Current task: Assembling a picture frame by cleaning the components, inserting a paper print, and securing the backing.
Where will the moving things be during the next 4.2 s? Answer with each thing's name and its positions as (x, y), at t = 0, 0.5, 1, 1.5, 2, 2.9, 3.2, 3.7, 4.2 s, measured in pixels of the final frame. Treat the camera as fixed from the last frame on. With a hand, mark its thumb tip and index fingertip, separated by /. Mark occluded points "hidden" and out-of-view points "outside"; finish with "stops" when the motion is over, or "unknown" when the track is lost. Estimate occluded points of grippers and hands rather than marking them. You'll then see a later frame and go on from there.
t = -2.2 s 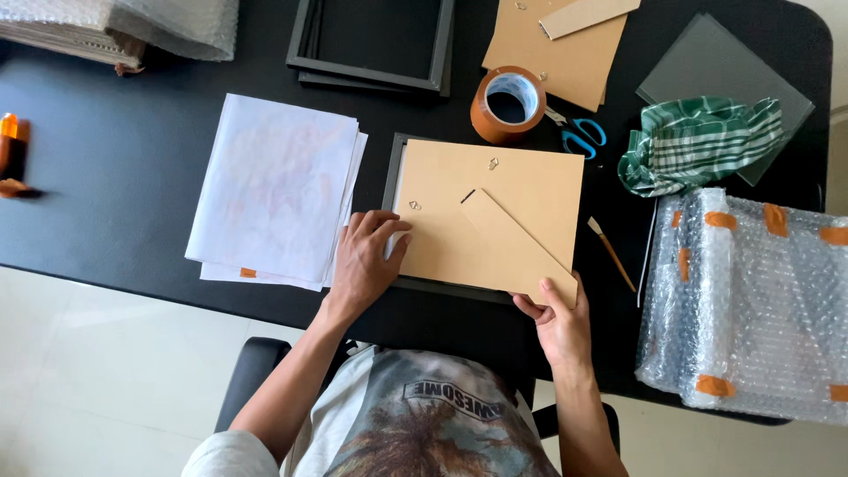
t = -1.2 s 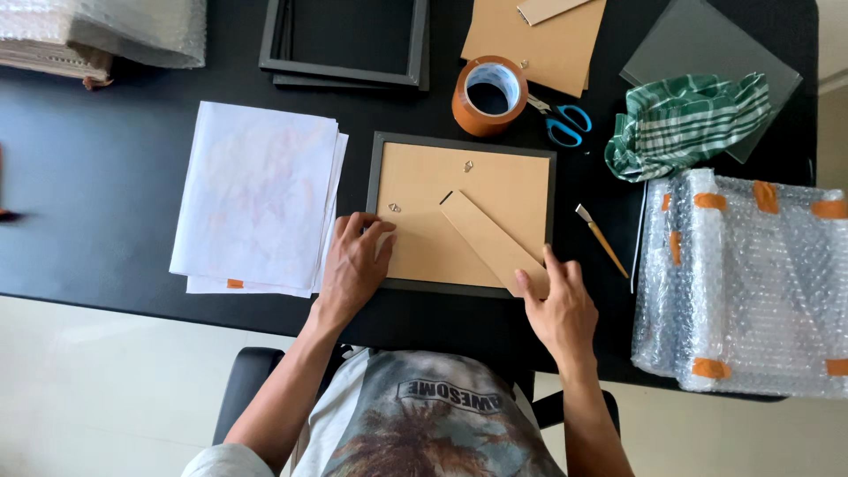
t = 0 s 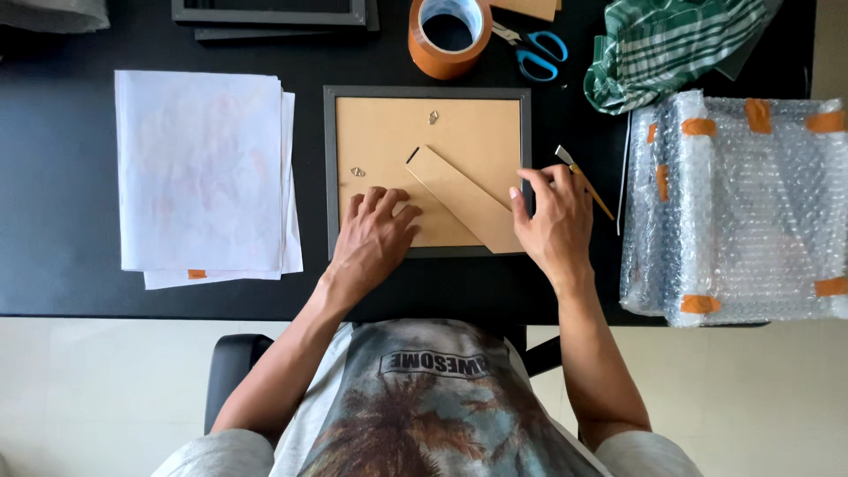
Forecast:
small wooden-handled tool with metal tip: (586, 183) (582, 178) (483, 99) (456, 82) (454, 92) stops
left hand: (413, 229)/(416, 215) (447, 181)/(433, 147) (441, 165)/(430, 136) (405, 143)/(397, 114) (401, 140)/(398, 114) (398, 140)/(400, 104) stops
right hand: (515, 192)/(521, 177) (578, 189)/(584, 174) (477, 107)/(474, 99) (450, 91)/(447, 83) (441, 98)/(441, 91) (443, 108)/(448, 111) (443, 100)/(449, 99) stops

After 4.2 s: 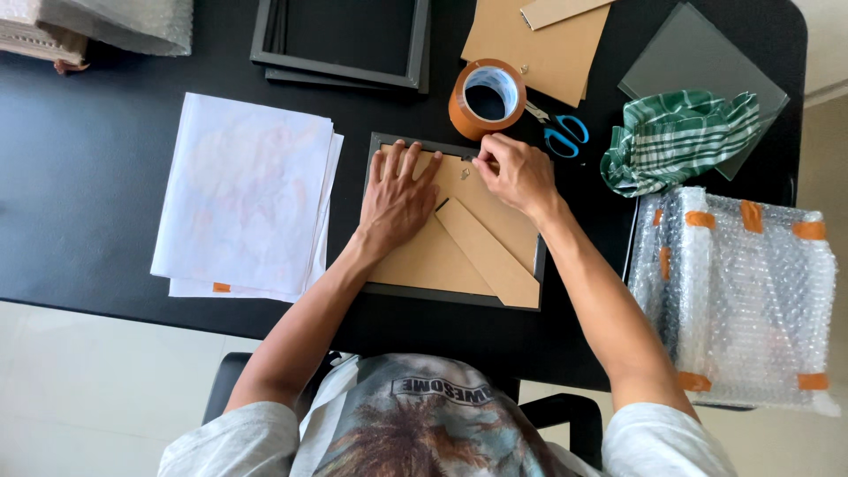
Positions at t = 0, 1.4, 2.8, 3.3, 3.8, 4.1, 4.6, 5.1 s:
brown backing board with stand: (456, 221) (456, 221) (455, 264) (468, 253) stops
dark picture frame: (456, 221) (456, 221) (455, 264) (468, 253) stops
small wooden-handled tool with metal tip: (489, 163) (486, 164) (538, 305) (521, 190) (503, 169) (500, 165) (500, 165) (495, 181)
left hand: (433, 189)/(440, 159) (435, 188)/(440, 158) (390, 239)/(402, 197) (459, 212)/(462, 183) stops
right hand: (479, 162)/(486, 163) (478, 163)/(489, 165) (523, 305)/(528, 293) (511, 187)/(516, 185) (492, 171)/(499, 172) (490, 168)/(497, 170) (488, 169)/(495, 170) (486, 180)/(494, 180)

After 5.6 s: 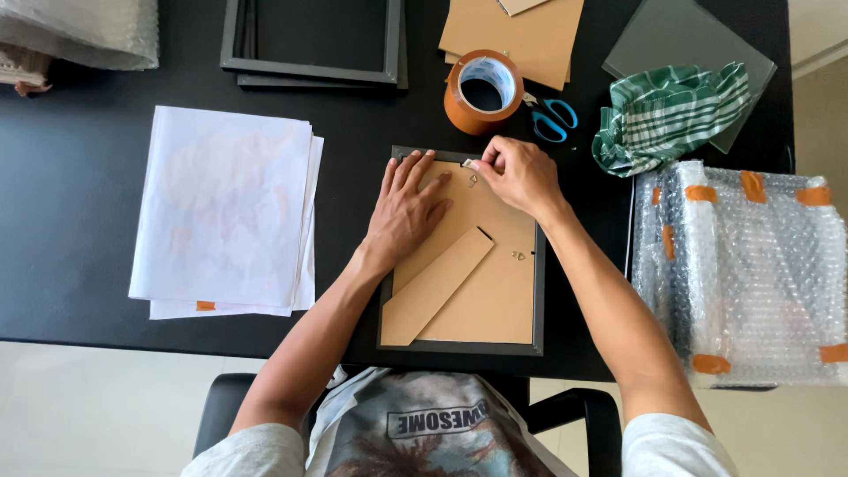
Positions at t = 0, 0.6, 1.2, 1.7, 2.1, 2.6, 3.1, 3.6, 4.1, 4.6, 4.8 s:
brown backing board with stand: (464, 249) (464, 249) (464, 249) (464, 249) (464, 247) (445, 246) (437, 251) (460, 255) (462, 258) (454, 256) (454, 256)
dark picture frame: (464, 249) (464, 249) (464, 249) (464, 249) (464, 247) (445, 246) (437, 251) (460, 255) (462, 258) (454, 256) (454, 256)
small wooden-handled tool with metal tip: (488, 166) (487, 167) (480, 169) (510, 169) (512, 164) (525, 179) (547, 229) (565, 292) (551, 206) (477, 180) (469, 179)
left hand: (447, 204)/(449, 178) (448, 205)/(448, 177) (449, 204)/(449, 178) (483, 335)/(484, 311) (489, 359)/(488, 341) (429, 356)/(428, 337) (373, 337)/(373, 308) (358, 291)/(370, 264) (425, 203)/(424, 182) (423, 207)/(420, 187) (423, 209)/(425, 189)
right hand: (478, 167)/(487, 167) (477, 166)/(488, 166) (474, 169)/(484, 168) (491, 171)/(503, 149) (499, 164)/(499, 155) (513, 183)/(515, 174) (535, 226)/(539, 220) (551, 286)/(561, 267) (535, 209)/(542, 200) (467, 183)/(469, 175) (461, 182)/(463, 174)

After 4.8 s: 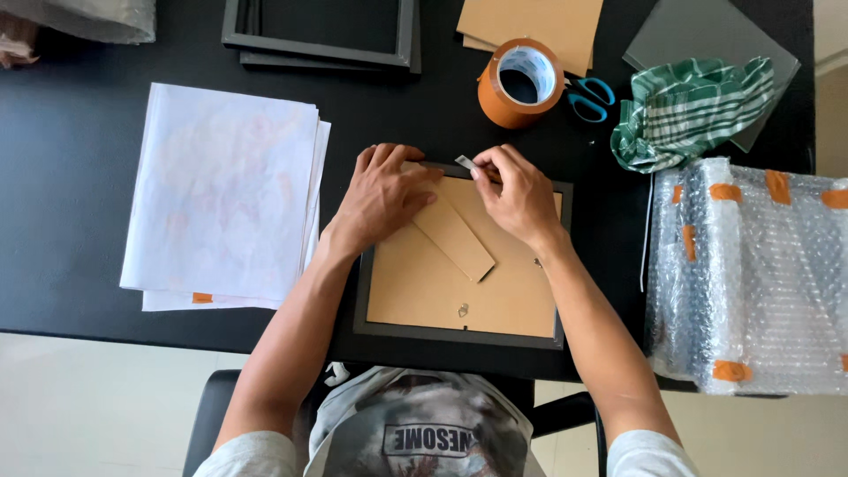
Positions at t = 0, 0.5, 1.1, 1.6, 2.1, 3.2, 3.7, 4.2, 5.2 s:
brown backing board with stand: (464, 252) (464, 252) (464, 252) (464, 252) (464, 252) (464, 252) (464, 252) (464, 252) (443, 252)
dark picture frame: (464, 252) (464, 252) (464, 252) (464, 252) (464, 252) (464, 252) (464, 252) (464, 252) (443, 252)
small wooden-handled tool with metal tip: (484, 171) (488, 170) (486, 179) (482, 185) (491, 179) (489, 184) (489, 184) (508, 180) (542, 267)
left hand: (433, 201)/(435, 181) (431, 200)/(437, 173) (435, 194)/(438, 170) (435, 188)/(438, 171) (435, 189)/(439, 170) (437, 186)/(440, 168) (435, 180)/(442, 161) (447, 275)/(448, 229) (351, 247)/(364, 233)
right hand: (474, 174)/(477, 165) (469, 175)/(474, 162) (468, 182)/(465, 175) (468, 184)/(470, 186) (474, 177)/(477, 177) (470, 183)/(474, 182) (470, 184)/(476, 184) (483, 195)/(494, 169) (525, 268)/(528, 252)

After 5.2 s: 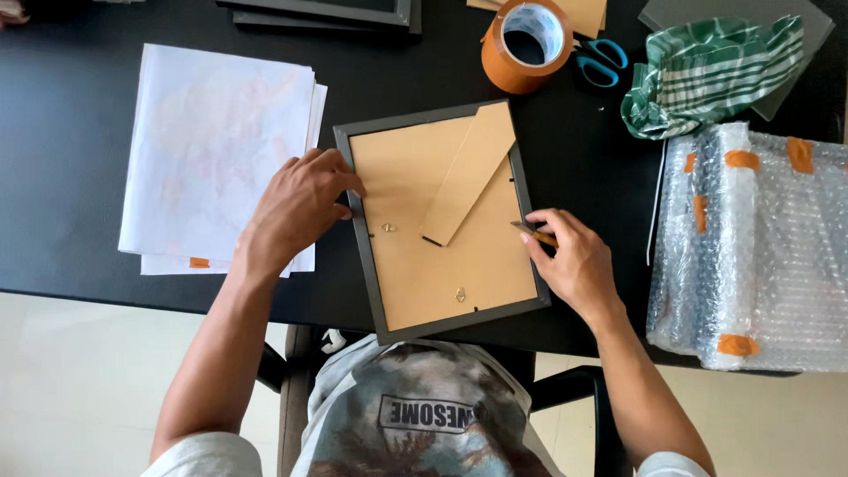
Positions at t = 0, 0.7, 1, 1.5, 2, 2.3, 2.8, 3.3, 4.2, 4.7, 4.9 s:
brown backing board with stand: (441, 221) (459, 233) stops
dark picture frame: (441, 221) (459, 233) stops
small wooden-handled tool with metal tip: (542, 237) (528, 151) (501, 117) (495, 98) (496, 91) (495, 97) (490, 99) (486, 101) (531, 124) (618, 161) (635, 171)
left hand: (347, 214)/(360, 200) (450, 168)/(451, 137) (451, 163)/(453, 145) (449, 160)/(453, 137) (451, 161)/(451, 136) (451, 163)/(450, 136) (450, 162)/(449, 136) (452, 162)/(449, 135) (452, 165)/(450, 137) (450, 163)/(450, 134) (422, 174)/(416, 145)
right hand: (524, 237)/(528, 221) (502, 145)/(508, 144) (486, 132)/(488, 133) (486, 129)/(491, 135) (489, 132)/(491, 137) (490, 136)/(492, 139) (486, 133)/(490, 138) (490, 137)/(491, 140) (484, 140)/(495, 144) (587, 155)/(589, 136) (592, 169)/(594, 159)

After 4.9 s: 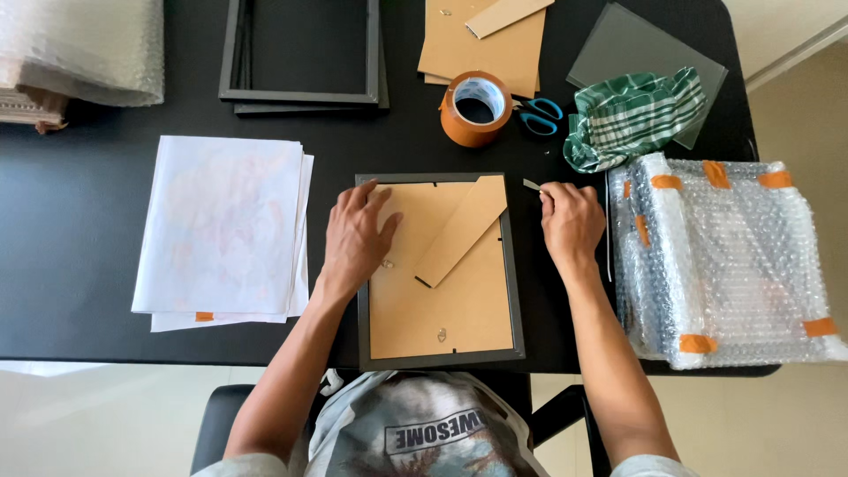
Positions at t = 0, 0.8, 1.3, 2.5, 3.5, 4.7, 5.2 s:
brown backing board with stand: (439, 268) (438, 259) (445, 213) hidden hidden hidden hidden
dark picture frame: (439, 268) (438, 259) (445, 211) (452, 258) (431, 238) stops
small wooden-handled tool with metal tip: (545, 191) (551, 210) stops
left hand: (396, 217)/(389, 193) (372, 252)/(353, 238) (360, 238)/(350, 224) (436, 332)/(441, 325) (448, 320)/(440, 310) (412, 280)/(411, 267) (306, 265)/(299, 254)
right hand: (544, 200)/(544, 192) (490, 235)/(509, 219) (524, 199)/(541, 179) (543, 192)/(529, 179) (504, 174)/(504, 167) (452, 214)/(451, 199) (414, 210)/(412, 199)

